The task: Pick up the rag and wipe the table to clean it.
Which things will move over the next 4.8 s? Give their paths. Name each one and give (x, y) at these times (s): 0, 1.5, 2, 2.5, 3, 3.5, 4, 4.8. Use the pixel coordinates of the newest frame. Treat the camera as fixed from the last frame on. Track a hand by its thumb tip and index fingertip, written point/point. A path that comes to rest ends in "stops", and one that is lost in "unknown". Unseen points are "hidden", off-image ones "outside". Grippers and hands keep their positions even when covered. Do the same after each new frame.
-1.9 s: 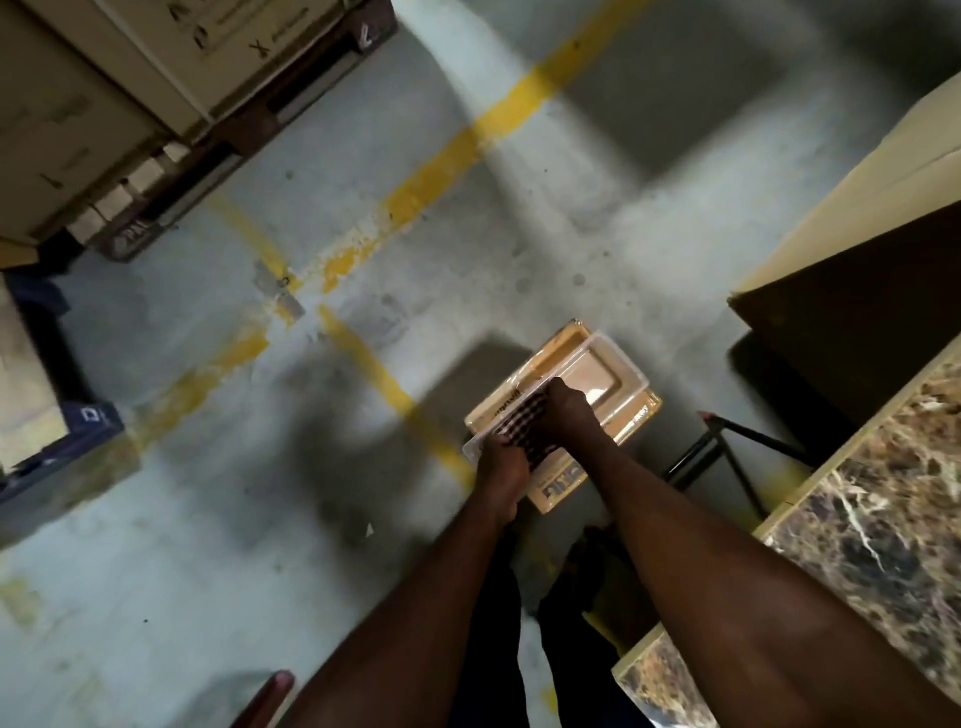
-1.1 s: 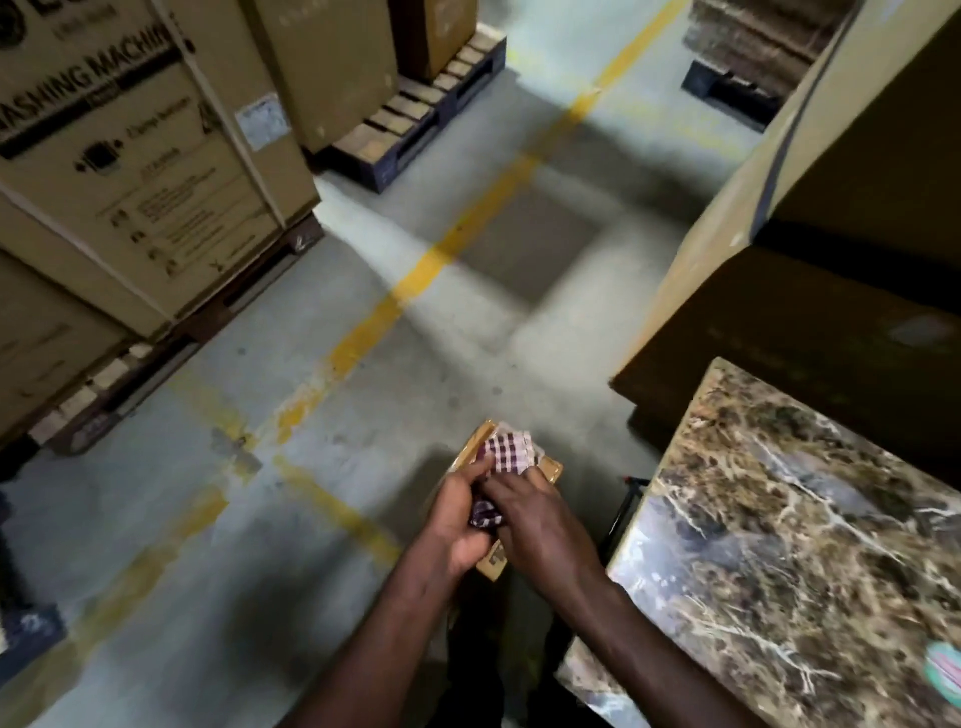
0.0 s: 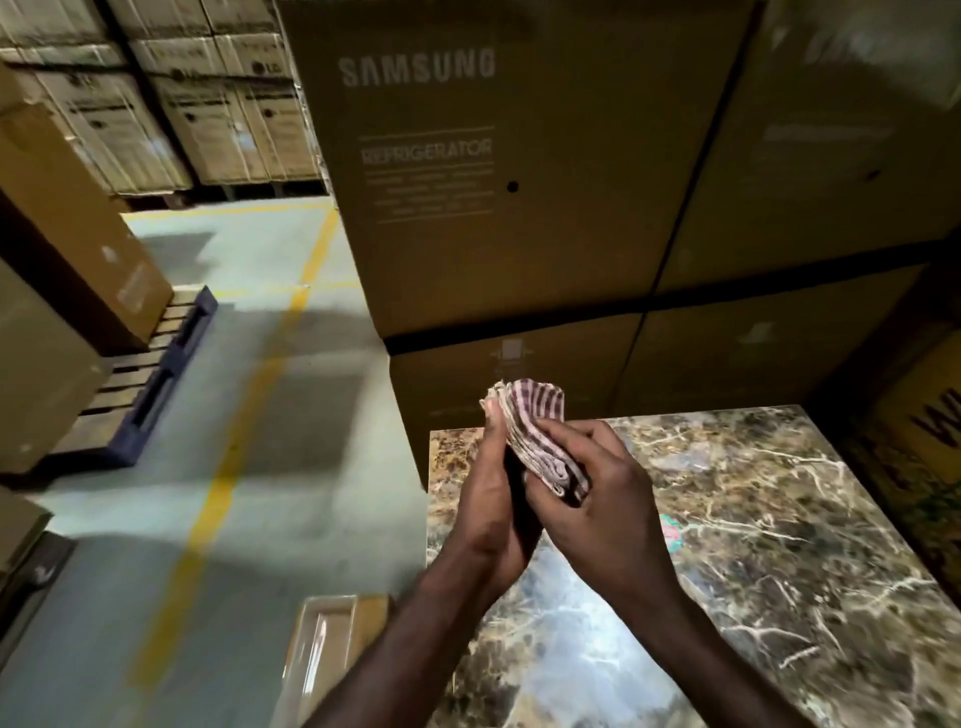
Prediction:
purple and white checkered rag: (536, 431) (629, 510) (692, 569) outside outside outside outside (956, 678)
left hand: (503, 408)/(560, 416) (598, 442)/(607, 440) (691, 512)/(670, 486) (858, 686)/(864, 637) outside (857, 647)/(833, 603) (801, 616)/(774, 579) (789, 578)/(765, 552)
right hand: (527, 474)/(535, 417) (672, 466)/(591, 459) (709, 499)/(652, 500) (853, 665)/(775, 618) outside outside (955, 700)/(959, 652) (925, 674)/(923, 628)

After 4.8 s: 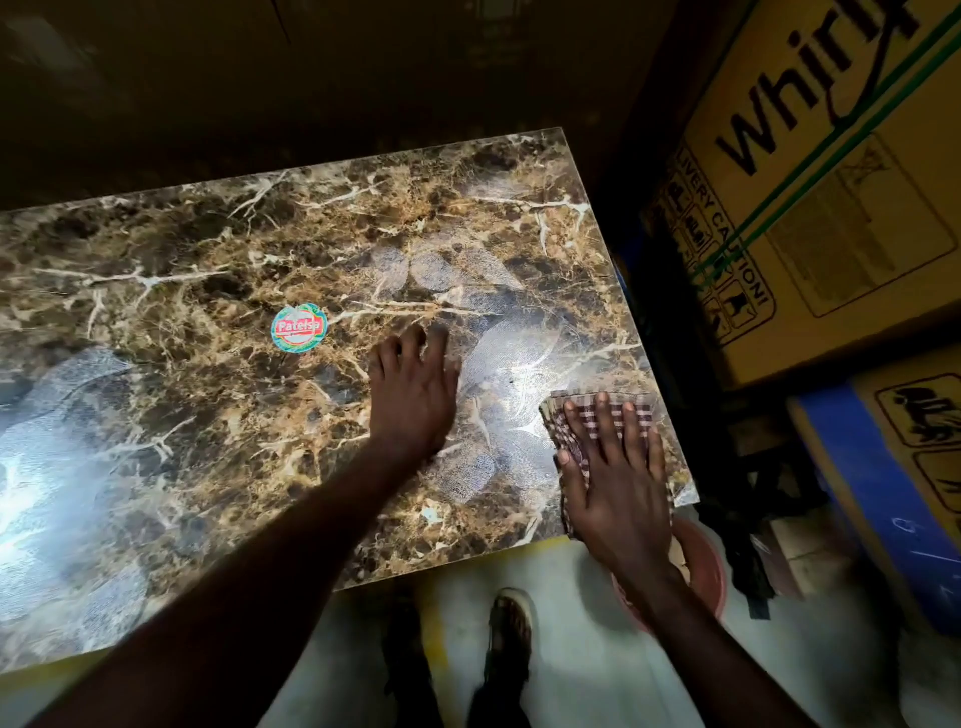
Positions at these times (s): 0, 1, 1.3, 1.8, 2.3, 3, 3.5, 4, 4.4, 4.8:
purple and white checkered rag: (604, 455) (628, 434) (624, 378) (565, 336) (559, 314) (552, 258) (556, 222) (555, 185) (556, 159) (485, 168)
left hand: (450, 363)/(436, 334) (425, 264)/(419, 245) (424, 266)/(420, 247) (424, 263)/(419, 238) (426, 264)/(419, 235) (424, 263)/(419, 233) (425, 263)/(418, 231) (425, 261)/(418, 230) (424, 261)/(418, 231) (416, 254)/(410, 228)
right hand: (573, 456)/(587, 403) (582, 454)/(594, 397) (592, 373)/(604, 330) (530, 334)/(537, 290) (529, 311)/(531, 268) (517, 251)/(523, 212) (518, 212)/(523, 178) (523, 166)/(540, 136) (528, 142)/(544, 115) (446, 153)/(463, 124)

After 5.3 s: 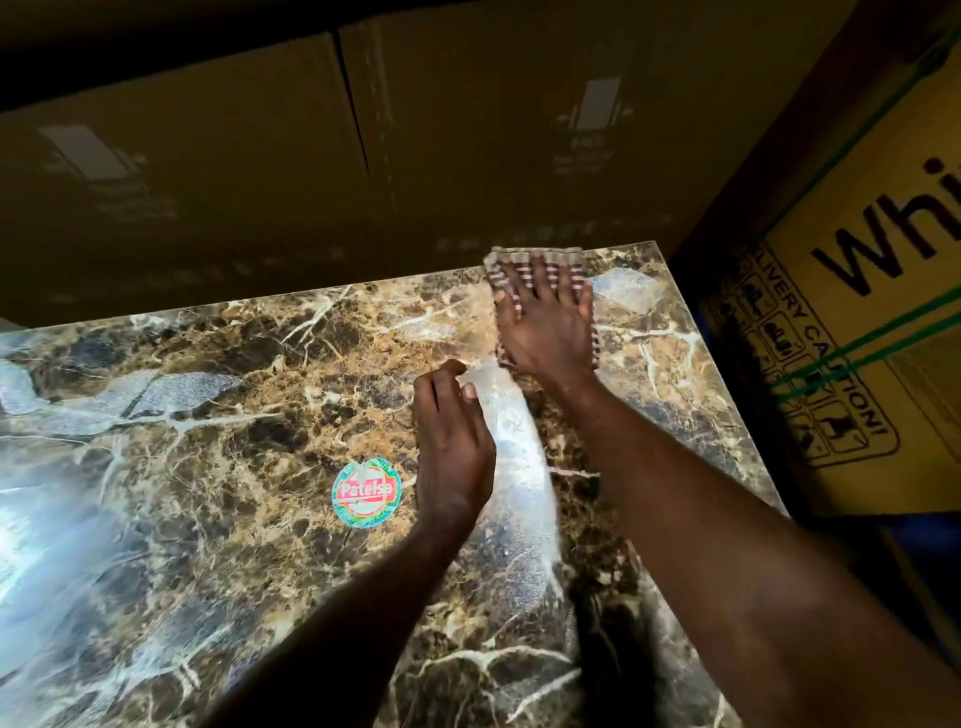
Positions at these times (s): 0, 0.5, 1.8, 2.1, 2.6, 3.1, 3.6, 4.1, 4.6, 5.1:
purple and white checkered rag: (542, 306) (556, 348) (559, 515) (565, 567) (590, 654) outside outside outside (474, 662) (465, 577)
left hand: (468, 388)/(465, 371) (464, 383)/(457, 370) (451, 381)/(443, 368) (461, 401)/(469, 388) (374, 425)/(354, 403) (375, 427)/(347, 402) (357, 443)/(357, 412) (356, 432)/(356, 421) (352, 434)/(356, 416) (351, 434)/(355, 409)
right hand: (500, 294)/(512, 258) (512, 332)/(526, 291) (518, 503)/(520, 447) (516, 562)/(525, 497) (535, 646)/(543, 571) outside/(587, 647) outside/(532, 695) outside/(444, 679) (422, 666)/(429, 593) (411, 576)/(418, 510)

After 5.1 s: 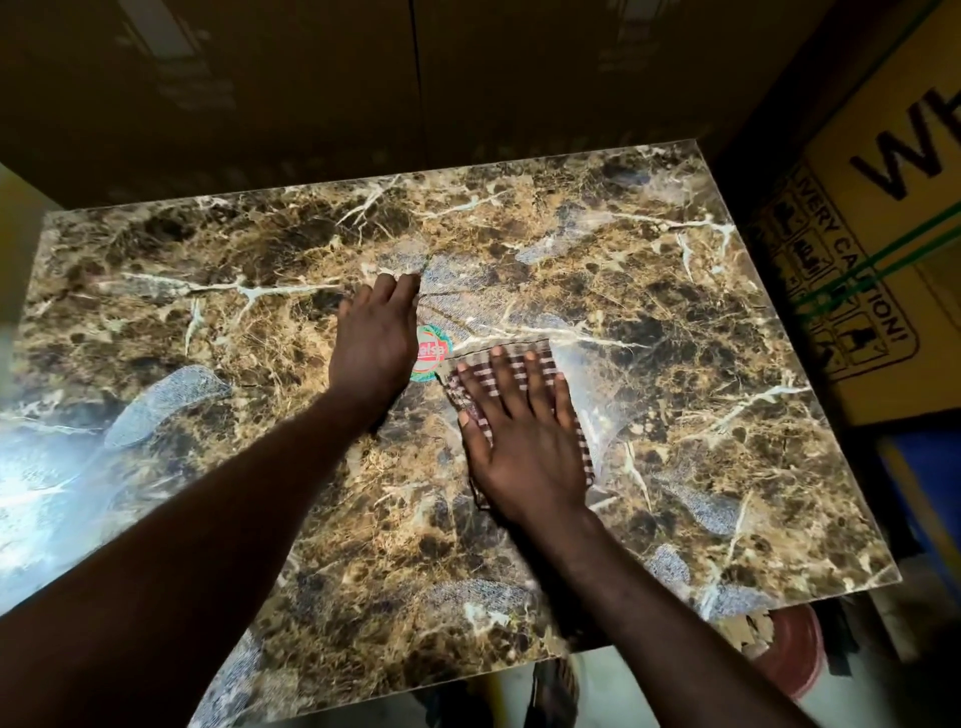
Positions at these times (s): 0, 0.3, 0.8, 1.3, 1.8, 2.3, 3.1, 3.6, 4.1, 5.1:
purple and white checkered rag: (515, 416) (523, 364) (509, 303) (486, 268) (476, 230) (387, 215) (446, 254) (437, 290) (441, 356) (458, 491)
left hand: (408, 300)/(410, 281) (406, 300)/(408, 278) (405, 302)/(408, 275) (403, 304)/(407, 275) (402, 305)/(406, 272) (373, 290)/(375, 281) (348, 279)/(338, 255) (341, 303)/(335, 283) (327, 331)/(326, 314) (320, 373)/(325, 359)
right hand: (467, 414)/(473, 359) (479, 348)/(494, 300) (466, 291)/(477, 248) (444, 261)/(452, 221) (431, 221)/(440, 184) (339, 207)/(353, 171) (399, 237)/(418, 198) (386, 278)/(407, 237) (388, 339)/(410, 291) (403, 473)/(421, 415)

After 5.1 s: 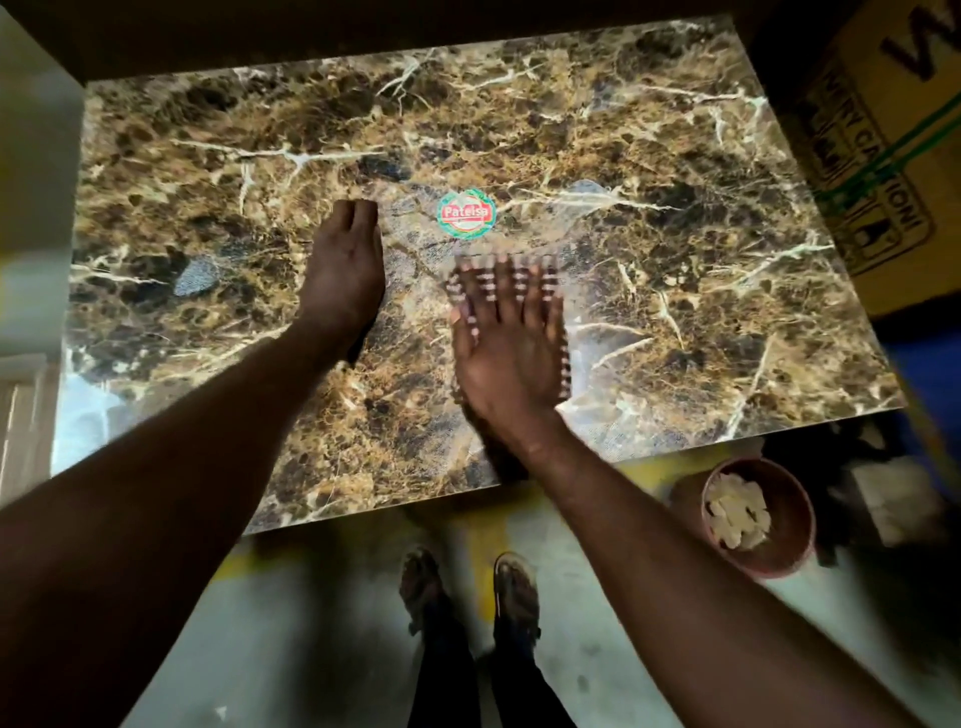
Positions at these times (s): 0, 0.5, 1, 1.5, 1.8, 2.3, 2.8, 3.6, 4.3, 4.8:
purple and white checkered rag: (509, 329) (514, 381) (519, 437) (486, 426) (452, 405) (443, 336) (434, 263) (401, 188) (374, 104) (316, 93)
left hand: (376, 223)/(376, 218) (367, 237)/(374, 217) (371, 229)/(375, 212) (323, 250)/(351, 194) (273, 239)/(295, 195) (272, 240)/(299, 213) (267, 223)/(273, 193) (271, 214)/(246, 172) stops

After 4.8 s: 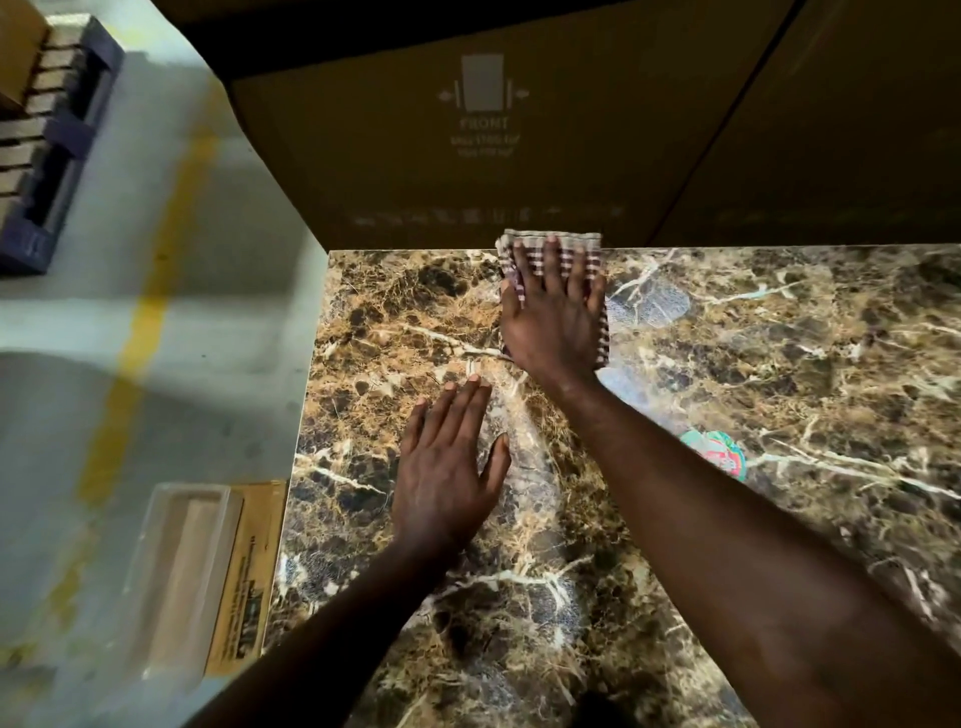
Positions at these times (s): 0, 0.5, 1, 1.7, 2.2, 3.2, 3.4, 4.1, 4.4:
purple and white checkered rag: (553, 296) (549, 300) (523, 333) (570, 418) (573, 498) (501, 697) (574, 717) outside outside
left hand: (507, 436)/(480, 381) (435, 418)/(412, 366) (429, 418)/(409, 368) (430, 421)/(410, 369) (434, 422)/(411, 370) (439, 436)/(419, 381) (439, 436)/(417, 381) (423, 432)/(411, 391) (367, 448)/(399, 396)
right hand: (508, 281)/(527, 240) (503, 283)/(526, 241) (478, 311)/(501, 268) (526, 393)/(552, 348) (527, 466)/(557, 415) (446, 689)/(461, 616) (524, 692)/(547, 622) outside/(376, 704) (387, 708)/(421, 641)

